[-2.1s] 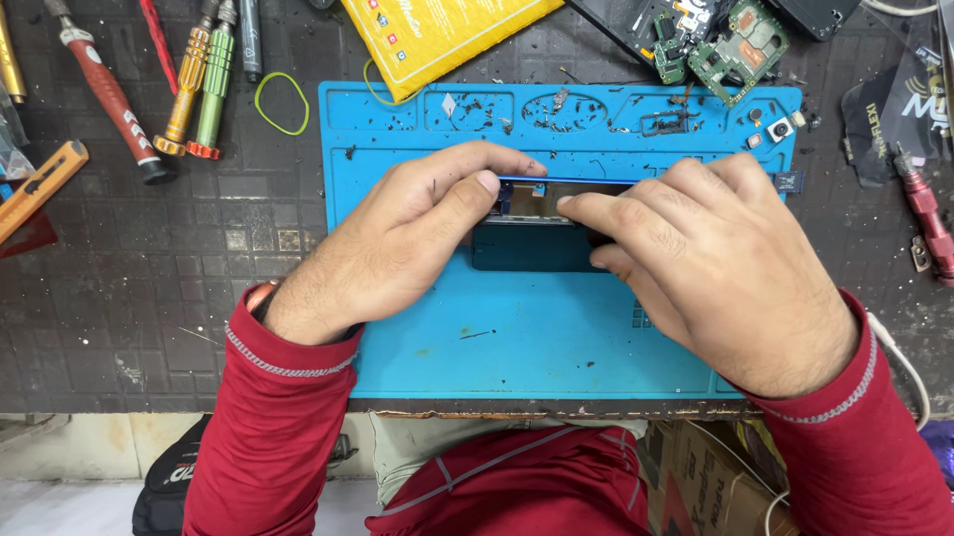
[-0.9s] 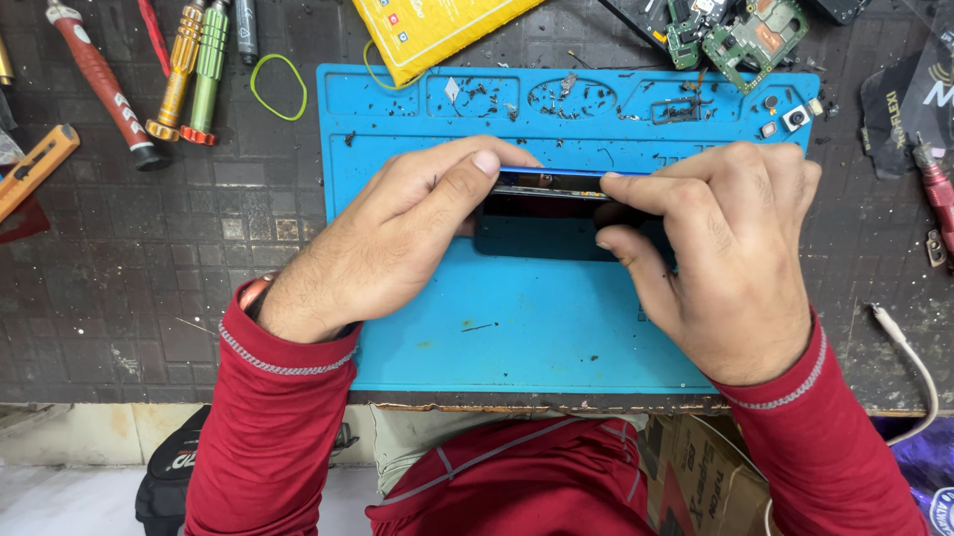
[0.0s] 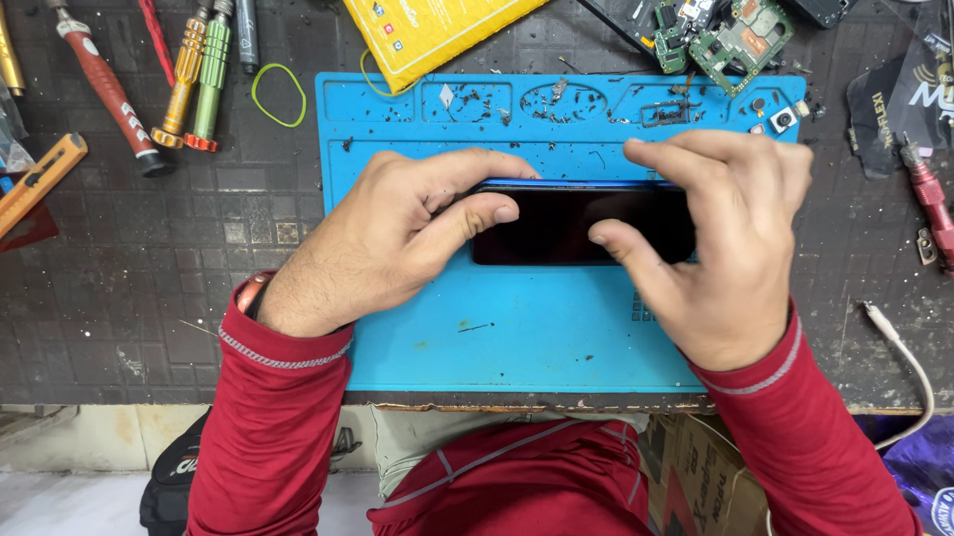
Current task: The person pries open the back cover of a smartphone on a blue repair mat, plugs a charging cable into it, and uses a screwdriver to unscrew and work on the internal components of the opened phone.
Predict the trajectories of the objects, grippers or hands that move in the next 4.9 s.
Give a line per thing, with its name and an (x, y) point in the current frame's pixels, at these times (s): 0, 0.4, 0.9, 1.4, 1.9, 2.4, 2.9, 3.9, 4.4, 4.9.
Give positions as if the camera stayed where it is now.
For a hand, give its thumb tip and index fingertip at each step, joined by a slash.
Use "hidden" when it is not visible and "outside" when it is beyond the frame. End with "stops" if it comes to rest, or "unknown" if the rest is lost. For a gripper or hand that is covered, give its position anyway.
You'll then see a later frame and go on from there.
blue smartphone: (574, 222) (570, 227) (576, 227) (598, 200) (622, 147) (580, 197) (570, 279) (584, 301) (571, 287) (567, 285)
left hand: (506, 210)/(525, 178) (511, 223)/(531, 191) (545, 243)/(564, 200) (527, 205)/(534, 167) (528, 199)/(513, 146) (600, 304)/(551, 278) (548, 249)/(542, 224) (542, 291)/(549, 263) (553, 300)/(557, 263) (520, 308)/(518, 256)
right hand: (603, 229)/(650, 159) (601, 238)/(636, 203) (601, 246)/(635, 205) (696, 203)/(763, 134) (605, 222)/(624, 219) (663, 203)/(652, 169) (607, 261)/(599, 228) (651, 314)/(664, 281) (589, 295)/(591, 265) (583, 288)/(595, 277)

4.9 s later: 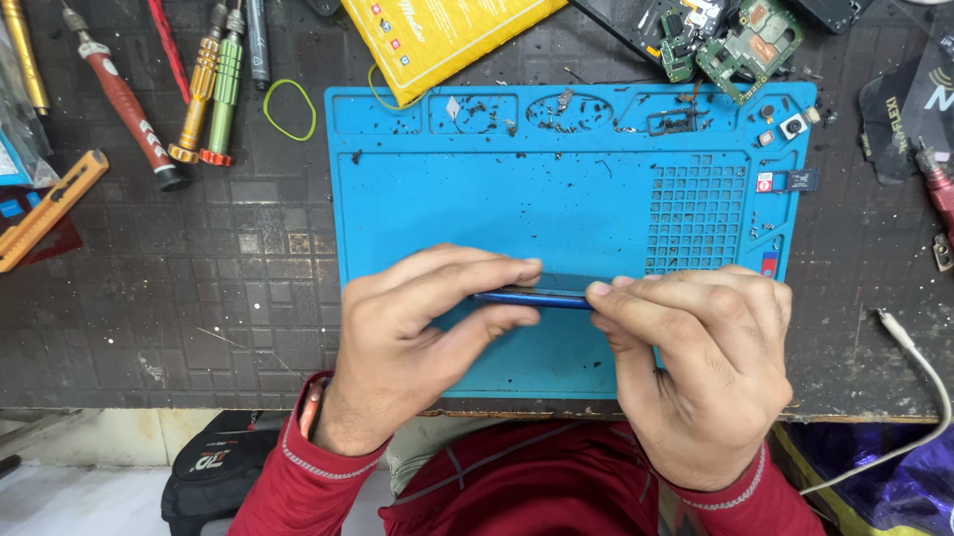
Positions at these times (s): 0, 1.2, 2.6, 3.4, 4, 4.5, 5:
blue smartphone: (574, 295) (590, 300) (648, 314) (590, 288) (604, 289) (655, 292) (654, 297)
left hand: (527, 317)/(525, 267) (528, 312)/(523, 287) (616, 359)/(644, 293) (571, 342)/(536, 258) (554, 294)/(589, 268) (614, 300)/(640, 272) (624, 306)/(639, 273)
right hand: (590, 298)/(602, 288) (709, 314)/(713, 294) (729, 354)/(769, 343) (632, 311)/(638, 293) (678, 303)/(702, 295) (687, 310)/(727, 275) (697, 300)/(734, 289)

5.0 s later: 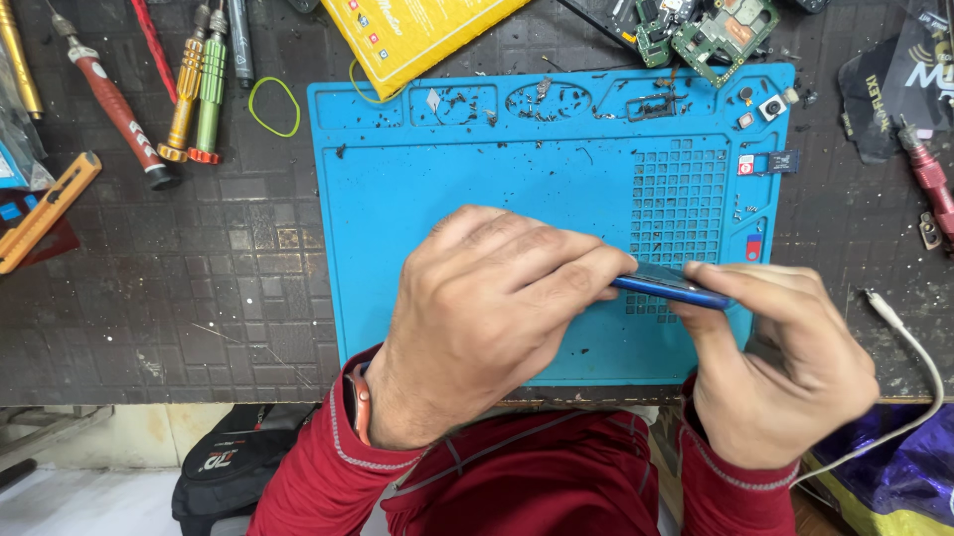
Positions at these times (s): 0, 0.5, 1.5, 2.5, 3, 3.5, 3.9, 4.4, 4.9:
blue smartphone: (638, 281) (645, 285) (562, 284) (500, 270) (605, 286) (584, 274) (487, 198) (470, 200) (475, 192)
white charging cable: (927, 365) (927, 365) (927, 365) (927, 365) (927, 365) (927, 365) (907, 339) (811, 322) (639, 317)
left hand: (606, 290)/(618, 257) (569, 269)/(568, 237) (590, 339)/(559, 313) (366, 282)/(384, 246) (382, 222)/(539, 195) (561, 329)/(645, 267) (431, 208)/(570, 146) (437, 218)/(472, 148) (488, 175)/(520, 143)
right hand: (683, 285)/(719, 272) (697, 318)/(761, 311) (606, 326)/(642, 314) (576, 303)/(621, 271) (643, 355)/(649, 350) (682, 289)/(687, 299) (866, 342)/(909, 335) (830, 327)/(825, 326) (630, 310)/(637, 283)

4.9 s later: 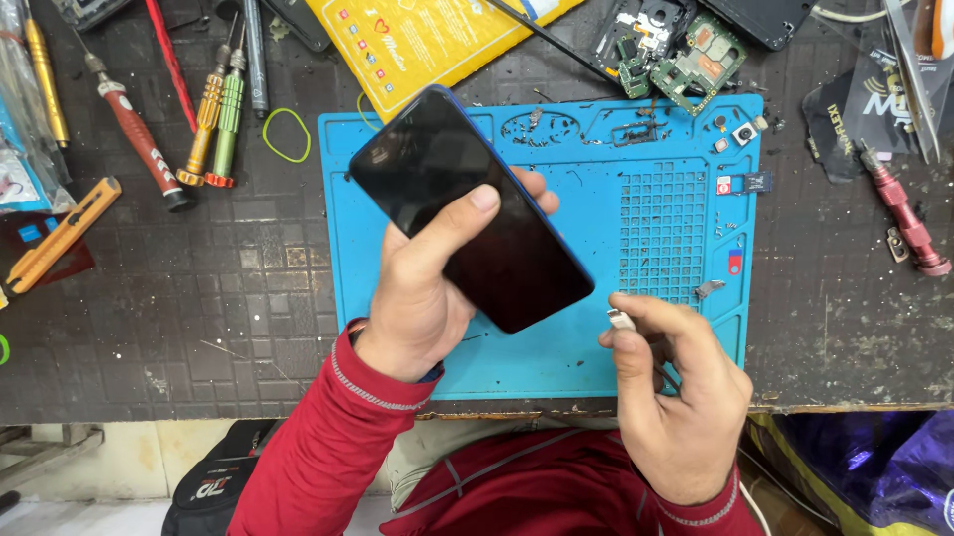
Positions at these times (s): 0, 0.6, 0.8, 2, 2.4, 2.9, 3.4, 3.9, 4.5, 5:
blue smartphone: (473, 211) (466, 216) (473, 229) (485, 243) (472, 241) (448, 246) (450, 251) (437, 251) (451, 261) (499, 258)
white charging cable: (629, 328) (596, 343) (597, 344) (609, 349) (587, 346) (575, 354) (572, 341) (572, 333) (577, 341) (617, 478)
left hand: (485, 195)/(514, 167) (429, 196)/(517, 165) (447, 210)/(543, 184) (418, 168)/(548, 179) (382, 174)/(507, 173) (351, 211)/(440, 163) (363, 232)/(446, 184) (377, 251)/(445, 175) (419, 267)/(476, 201) (446, 249)/(520, 185)
right hand: (622, 322)/(627, 297) (594, 343)/(607, 318) (597, 348)/(606, 321) (603, 347)/(616, 317) (593, 354)/(606, 335) (576, 356)/(600, 336) (575, 349)/(596, 328) (576, 344)/(594, 327) (581, 346)/(594, 340) (567, 341)/(585, 316)

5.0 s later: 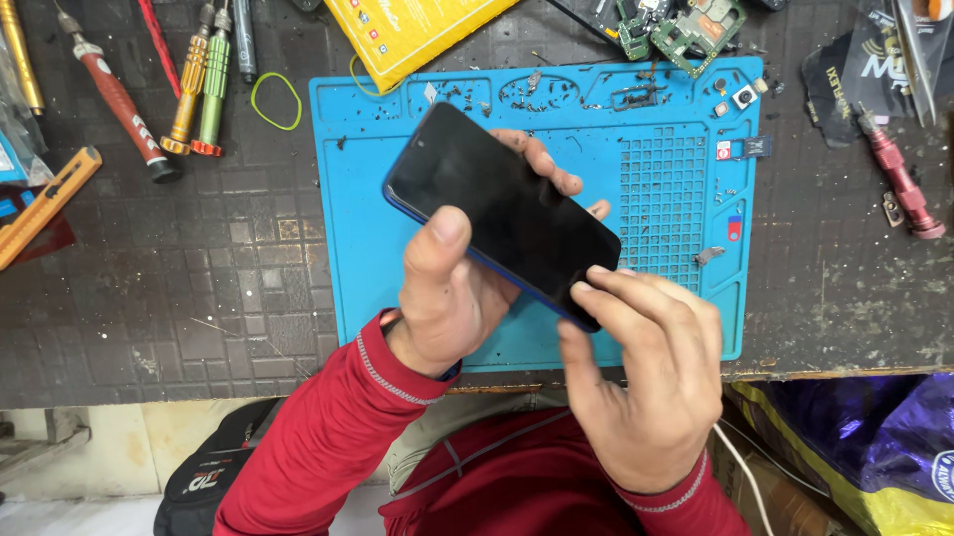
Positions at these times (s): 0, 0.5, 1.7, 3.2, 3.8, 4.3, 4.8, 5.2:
blue smartphone: (502, 216) (539, 222) (550, 248) (560, 258) stops
pink metal screwdriver: (897, 174) (897, 174) outside hidden hidden hidden (904, 266) (891, 238)
left hand: (447, 211)/(519, 150) (526, 247)/(505, 202) (538, 276)/(474, 205) outside (709, 87)/(657, 113) unknown
right hand: (568, 311)/(587, 281) (626, 304)/(639, 264) outside (886, 102)/(865, 97) (732, 329)/(802, 248) outside (888, 265)/(890, 266) (878, 245)/(903, 242)

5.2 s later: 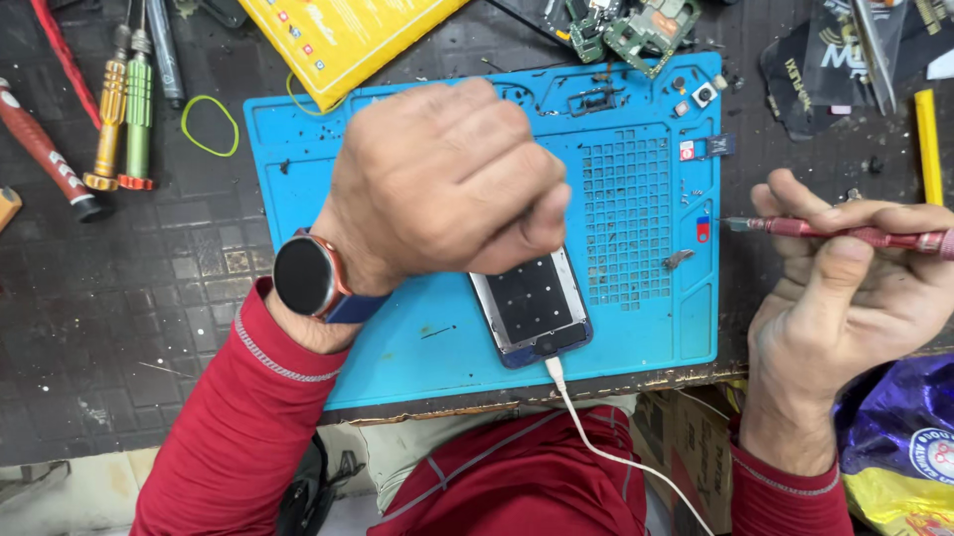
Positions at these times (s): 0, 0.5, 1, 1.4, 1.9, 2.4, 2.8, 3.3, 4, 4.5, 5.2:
blue smartphone: (528, 290) (528, 290) (515, 260) stops
pink metal screwdriver: (857, 234) (839, 212) (663, 110) (639, 122) (639, 120) (639, 158) (608, 206) (603, 202) (606, 207) (602, 218) (594, 211)
left hand: (560, 174)/(520, 179) (542, 209)/(489, 204) (523, 266)/(500, 209) (523, 262)/(517, 212) (524, 264)/(526, 214) (522, 263)/(536, 209) (523, 260)/(534, 200) (521, 258)/(527, 196) (526, 258)/(533, 177) stops
right hand: (846, 238)/(870, 233) (842, 227)/(907, 201) (646, 122)/(732, 36) (623, 123)/(688, 54) (617, 125)/(685, 51) (613, 158)/(678, 111) (602, 218)/(626, 177) (592, 215)/(669, 184) (577, 222)/(631, 189) (582, 222)/(642, 202) (566, 225)/(617, 185)

